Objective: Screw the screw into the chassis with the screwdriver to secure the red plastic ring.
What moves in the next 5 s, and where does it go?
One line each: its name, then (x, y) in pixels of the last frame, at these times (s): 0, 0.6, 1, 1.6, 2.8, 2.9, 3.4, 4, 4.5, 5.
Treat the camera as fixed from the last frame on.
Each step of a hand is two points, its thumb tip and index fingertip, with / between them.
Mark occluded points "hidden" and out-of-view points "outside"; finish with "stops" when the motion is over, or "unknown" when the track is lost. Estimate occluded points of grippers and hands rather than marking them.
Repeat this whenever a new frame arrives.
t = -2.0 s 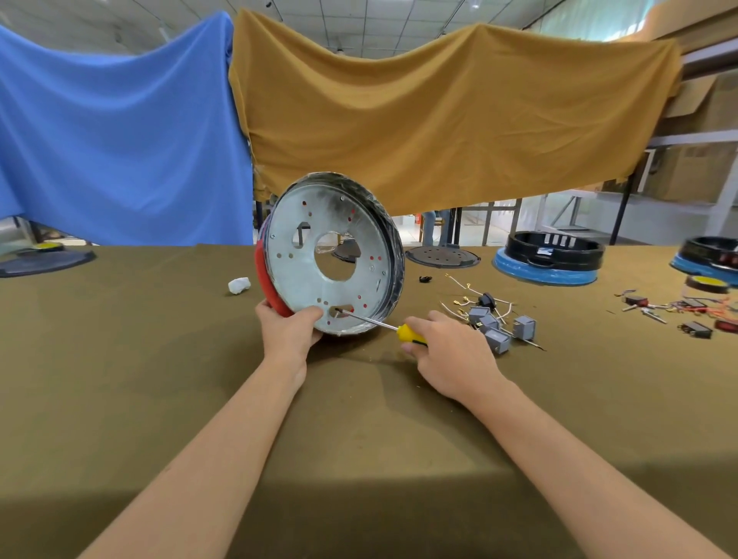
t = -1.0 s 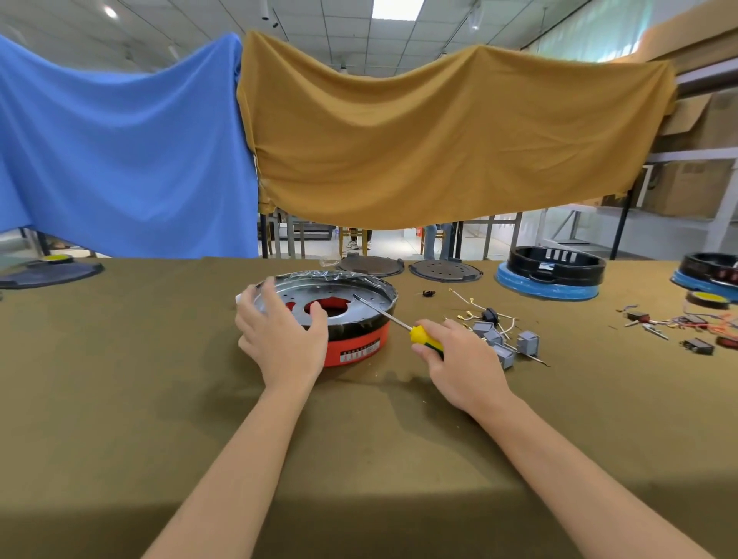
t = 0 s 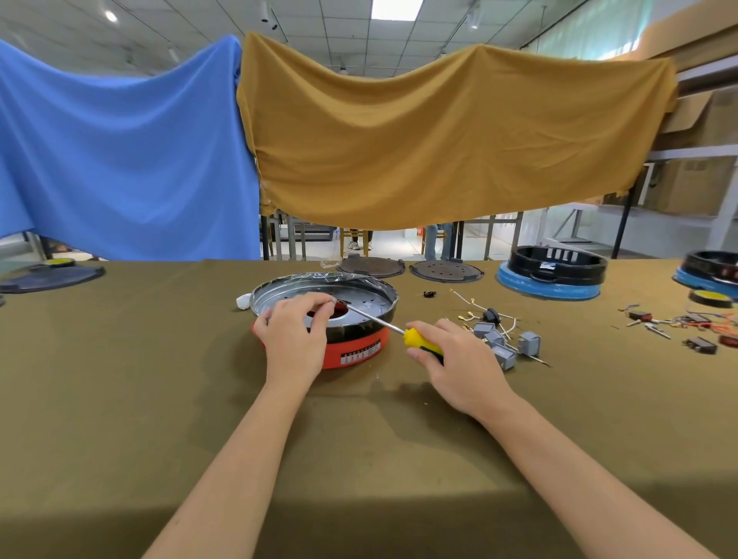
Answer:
round metal chassis with red plastic ring: (325, 319) (325, 319) (324, 319) (329, 319) (344, 275) (344, 274) (344, 275) (339, 273) (342, 275) (334, 275)
yellow and green screwdriver: (415, 338) (416, 338) (422, 337) (421, 340) (400, 357) (400, 355) (396, 356) (398, 359) (394, 356) (390, 364)
small dark screw: (345, 304) (339, 308) (341, 313) (346, 303) (325, 336) (327, 334) (323, 334) stops
left hand: (326, 300)/(335, 298) (326, 306)/(337, 306) (325, 310)/(337, 309) (318, 303)/(287, 272) (292, 282)/(279, 271) (291, 282)/(280, 272) (293, 282)/(280, 272) (287, 282)/(274, 275) (294, 283)/(281, 275) (292, 288)/(275, 278)
right hand: (407, 345)/(404, 318) (408, 346)/(403, 318) (417, 345)/(411, 317) (412, 344)/(409, 319) (394, 363)/(393, 345) (394, 361)/(393, 343) (390, 363)/(387, 340) (392, 363)/(390, 344) (394, 366)/(390, 337) (400, 378)/(401, 355)

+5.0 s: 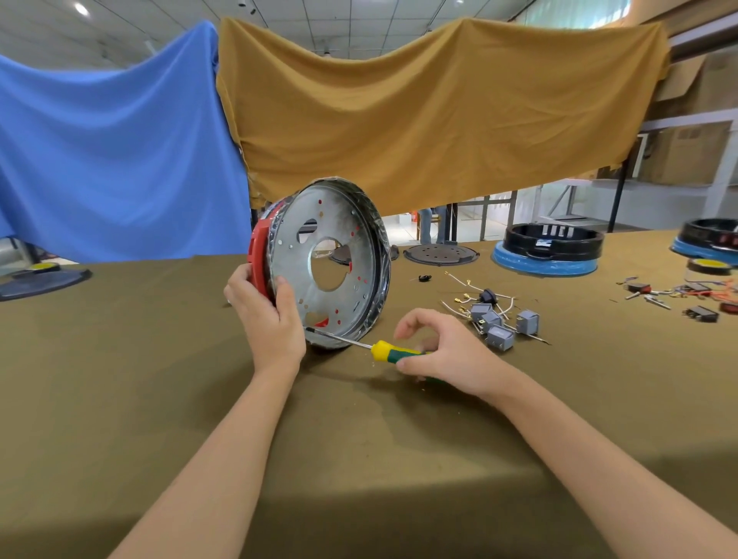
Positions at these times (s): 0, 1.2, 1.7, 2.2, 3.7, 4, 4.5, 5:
round metal chassis with red plastic ring: (322, 263) (307, 263) (302, 263) (302, 264) (305, 264) (302, 263) (307, 263) (311, 263)
yellow and green screwdriver: (385, 352) (369, 338) (370, 339) (370, 333) (372, 343) (371, 337) (373, 343) (372, 348)
left hand: (278, 279)/(261, 269) (274, 301)/(246, 291) (272, 302)/(242, 295) (275, 300)/(243, 294) (281, 301)/(250, 293) (279, 301)/(247, 295) (284, 302)/(253, 294) (286, 301)/(256, 292)
right hand: (396, 364)/(396, 341) (395, 355)/(394, 333) (396, 353)/(395, 333) (392, 340)/(401, 328) (394, 330)/(405, 348) (392, 336)/(402, 340) (391, 337)/(407, 346) (385, 351)/(402, 362)

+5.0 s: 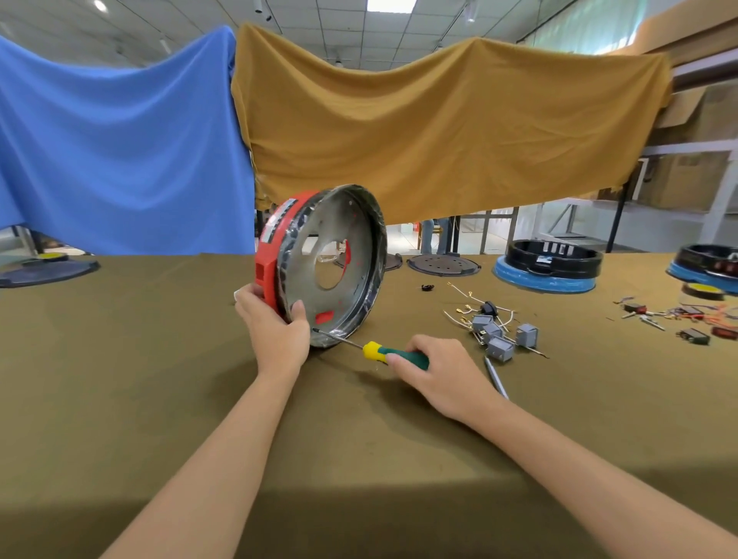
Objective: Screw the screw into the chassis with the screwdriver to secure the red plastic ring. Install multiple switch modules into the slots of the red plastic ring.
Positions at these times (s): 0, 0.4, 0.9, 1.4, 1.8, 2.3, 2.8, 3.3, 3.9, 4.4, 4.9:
round metal chassis with red plastic ring: (322, 266) (315, 266) (314, 265) (300, 264) (312, 255) (370, 269) (389, 318) (380, 270) (375, 306) (379, 328) (358, 324)
yellow and green screwdriver: (378, 352) (380, 351) (380, 350) (413, 318) (538, 309) (541, 321) (546, 337) stops
gray switch module: (500, 349) (500, 349) (500, 349) (500, 349) (500, 349) (500, 349) (500, 349) (500, 349) (500, 349) (494, 343) (441, 299)
left hand: (296, 302)/(269, 291) (291, 305)/(262, 297) (289, 300)/(261, 295) (274, 298)/(249, 297) (278, 291)/(262, 295) (340, 314)/(318, 294) (362, 304)/(346, 293) (317, 305)/(306, 278) (304, 286)/(304, 318) (357, 312)/(351, 317) (319, 301)/(318, 325)
right hand: (390, 355)/(405, 366) (381, 368)/(397, 356) (387, 356)/(401, 360) (418, 329)/(420, 326) (537, 317)/(540, 307) (508, 308)/(505, 294) (437, 291)/(443, 306) (433, 318)/(453, 266) (447, 295)/(437, 286) (499, 337)/(507, 327) (432, 296)/(436, 294)

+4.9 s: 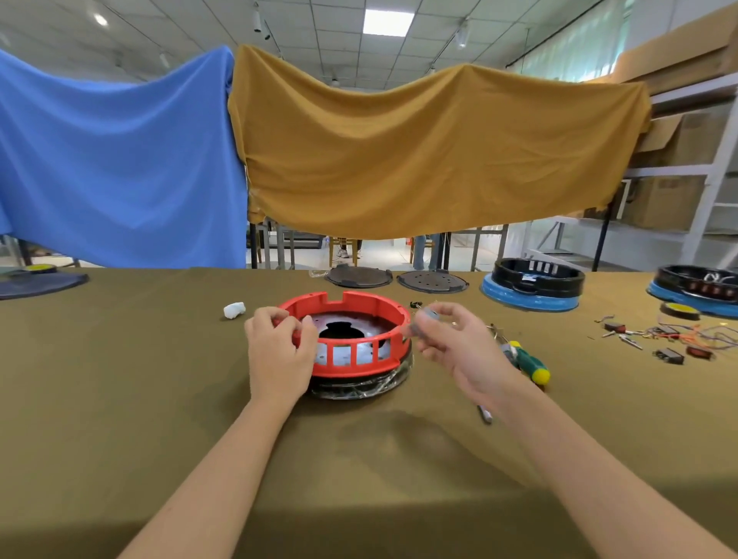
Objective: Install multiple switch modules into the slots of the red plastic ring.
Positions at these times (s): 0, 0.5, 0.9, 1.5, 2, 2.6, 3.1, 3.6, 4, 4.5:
gray switch module: (424, 319) (405, 346) (392, 341) (380, 353) (378, 355) (373, 356) stops
left hand: (307, 320)/(306, 343) (352, 339)/(346, 341) (360, 344)/(353, 342) (369, 350)/(356, 344) (369, 350)/(357, 347) (364, 347)/(352, 345) (366, 348)/(362, 346) (368, 345)/(363, 346) stops
right hand: (416, 317)/(420, 314) (410, 333)/(399, 345) (383, 354)/(390, 331) (375, 359)/(383, 345) (375, 362)/(378, 339) (379, 348)/(375, 331) (381, 347)/(379, 335) (378, 346)/(381, 337) stops

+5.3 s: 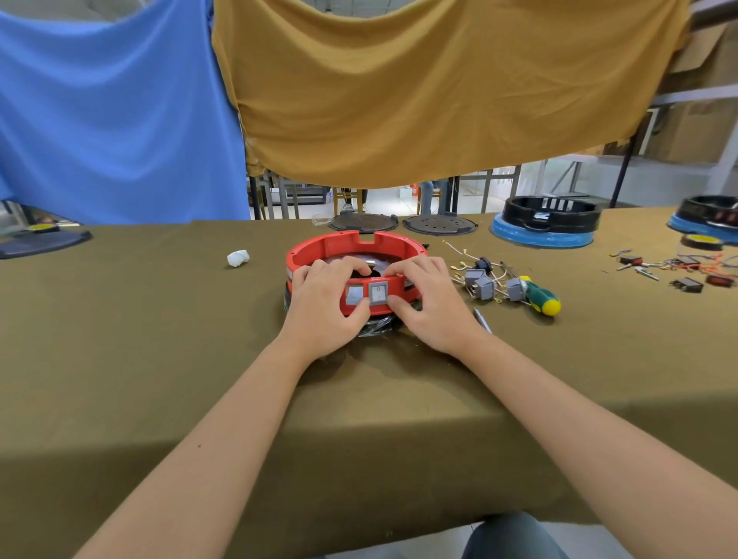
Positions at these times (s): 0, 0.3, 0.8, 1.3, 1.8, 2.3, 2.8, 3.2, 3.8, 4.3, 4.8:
gray switch module: (515, 289) (515, 289) (515, 289) (491, 284) (464, 279) (435, 273) (420, 267) (404, 266) (392, 273) (392, 280) (385, 277)
left hand: (367, 296)/(369, 273) (369, 281)/(367, 282) (372, 281)/(369, 278) (373, 282)/(361, 283) (357, 282)/(359, 279) (356, 281)/(362, 277) (362, 283)/(363, 275) (383, 287)/(374, 269) (381, 285)/(367, 258) (368, 279)/(369, 273) (385, 292)/(375, 286)
right hand: (389, 294)/(385, 275) (385, 281)/(384, 275) (386, 282)/(385, 272) (495, 286)/(509, 255) (501, 291)/(504, 276) (441, 255)/(428, 263) (419, 265)/(413, 254) (403, 277)/(402, 247) (394, 278)/(393, 260) (399, 278)/(393, 269) (395, 287)/(387, 269)

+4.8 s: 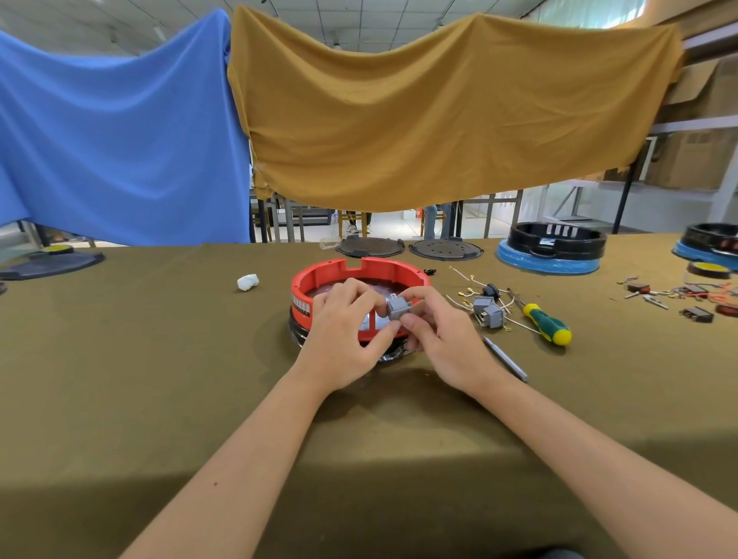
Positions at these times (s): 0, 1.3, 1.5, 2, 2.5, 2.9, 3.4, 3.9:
gray switch module: (397, 307) (397, 322) stops
left hand: (396, 321)/(386, 315) (369, 305)/(377, 305) (371, 306)/(377, 306) (390, 315)/(384, 309) (394, 319)/(386, 310) (395, 317)/(385, 306) (394, 315)/(383, 310) (391, 313)/(383, 312)
right hand: (406, 316)/(398, 298) (408, 312)/(406, 312) (407, 312)/(408, 314) (403, 313)/(408, 315) (403, 313)/(403, 319) (406, 313)/(407, 320) (406, 311)/(407, 293) (405, 311)/(400, 301)

